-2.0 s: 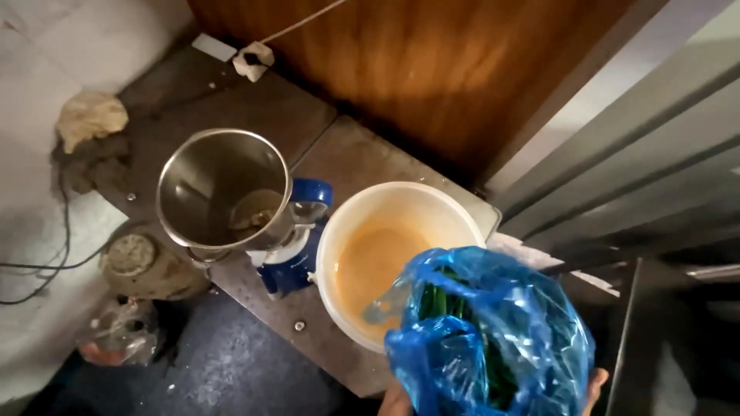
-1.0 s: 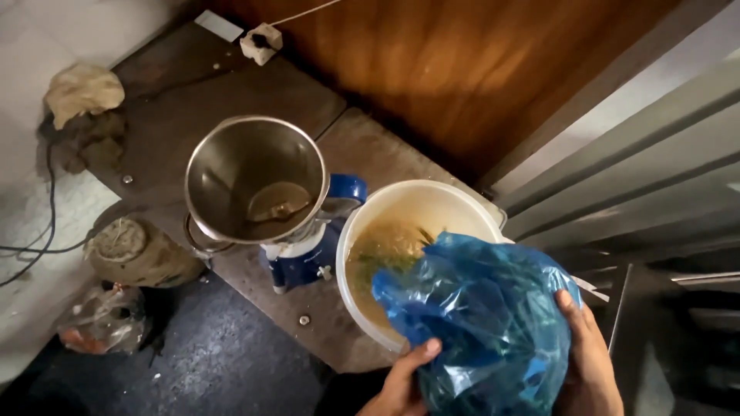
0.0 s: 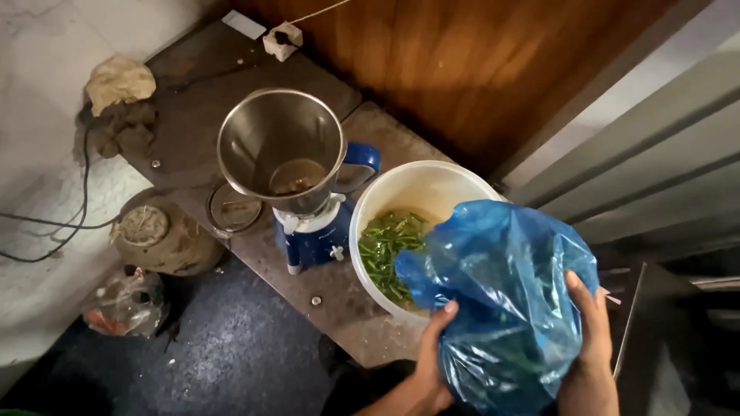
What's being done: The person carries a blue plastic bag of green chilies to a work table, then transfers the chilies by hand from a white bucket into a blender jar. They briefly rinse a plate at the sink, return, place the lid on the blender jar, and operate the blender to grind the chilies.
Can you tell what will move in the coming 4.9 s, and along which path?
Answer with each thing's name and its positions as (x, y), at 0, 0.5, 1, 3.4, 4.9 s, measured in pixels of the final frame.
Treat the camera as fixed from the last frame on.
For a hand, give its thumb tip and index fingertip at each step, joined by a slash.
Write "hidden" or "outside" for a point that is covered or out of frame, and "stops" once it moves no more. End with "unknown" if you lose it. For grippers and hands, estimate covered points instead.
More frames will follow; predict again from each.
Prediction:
blue plastic bag: (503, 303) (465, 280) (481, 276) (594, 352) (465, 314)
left hand: (449, 306)/(486, 313) (409, 284)/(459, 281) (431, 277)/(469, 277) unknown
right hand: (569, 274)/(556, 261) (518, 268)/(529, 241) (525, 265)/(552, 238) (559, 360)/(554, 318) (496, 342)/(485, 304)

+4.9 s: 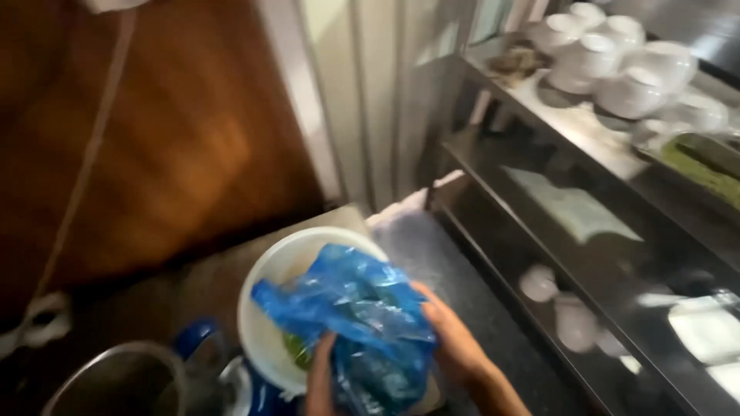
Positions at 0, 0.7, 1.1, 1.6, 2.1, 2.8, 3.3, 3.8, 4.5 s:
blue plastic bag: (358, 326) (369, 306) (453, 302) (502, 311) (515, 252) (512, 227) stops
right hand: (412, 313)/(394, 295) (415, 354)/(434, 266) (471, 301)/(449, 298) (520, 319)/(518, 315) (529, 269)/(536, 263) (368, 230)/(361, 224) (375, 296)/(340, 301) (364, 302)/(357, 294) (336, 325)/(349, 308)

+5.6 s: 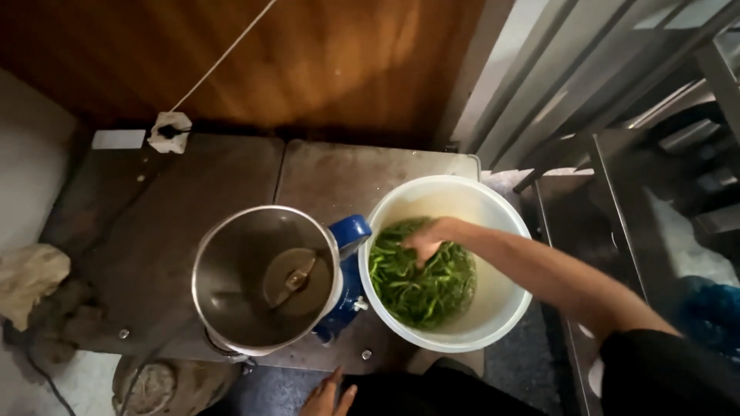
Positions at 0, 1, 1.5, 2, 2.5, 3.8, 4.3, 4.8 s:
handful of green chilies: hidden hidden hidden hidden hidden (451, 252) (449, 238) (455, 236)
left hand: (350, 389)/(336, 364) (398, 307)/(396, 288) (376, 257)/(361, 230) (365, 261)/(354, 233) (368, 254)/(358, 228) (379, 249)/(366, 224) stops
right hand: (419, 268)/(404, 248) (427, 266)/(395, 250) (414, 303)/(400, 276) (448, 286)/(424, 269) (429, 293)/(412, 267) (451, 278)/(440, 250) (460, 259)/(440, 228) (467, 257)/(448, 226)

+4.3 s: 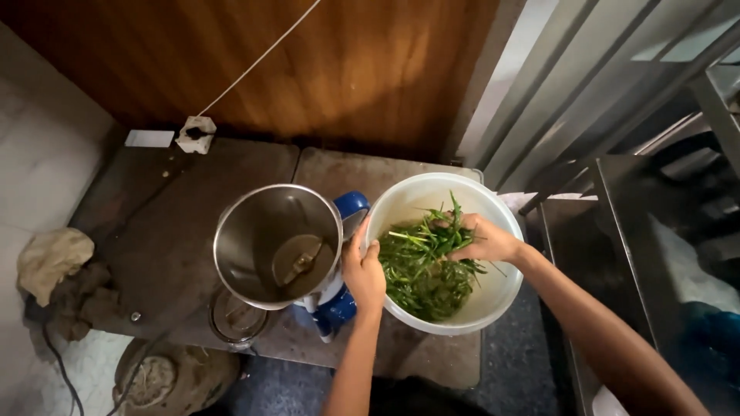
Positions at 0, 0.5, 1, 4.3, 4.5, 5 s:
handful of green chilies: (442, 240) (447, 239) (451, 232) (277, 245) stops
left hand: (377, 245)/(366, 220) (373, 244)/(363, 220) (372, 245)/(360, 225) (310, 410)/(314, 408) (266, 342)/(271, 338) (238, 252)/(232, 254)
right hand: (450, 260)/(433, 230) (456, 258)/(440, 228) (454, 253)/(440, 227) (425, 259)/(411, 241) (446, 291)/(431, 276) (422, 300)/(408, 273)

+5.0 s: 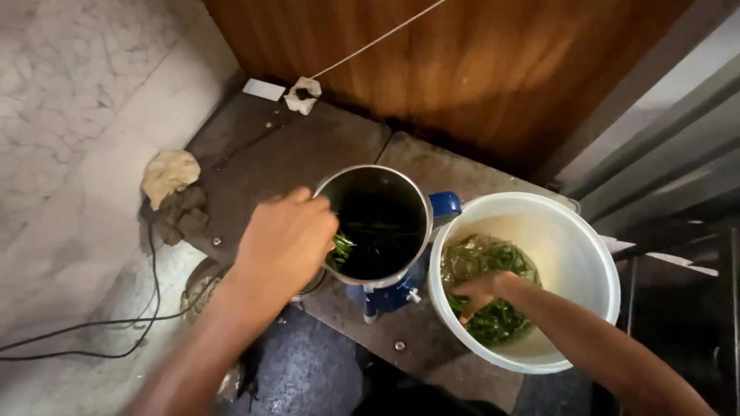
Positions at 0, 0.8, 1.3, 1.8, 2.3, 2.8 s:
long green stem: (341, 244) (340, 254) (308, 242) (349, 249) (346, 217) (351, 225)
left hand: (328, 236)/(323, 236) (319, 234)/(306, 234) (275, 220)/(267, 219) (312, 215)/(306, 211) (299, 190)/(300, 182) (312, 191)/(307, 184)
right hand: (463, 323)/(453, 292) (466, 319)/(453, 289) (466, 320)/(453, 288) (467, 321)/(449, 291) (469, 314)/(451, 286) (456, 284)/(448, 271)

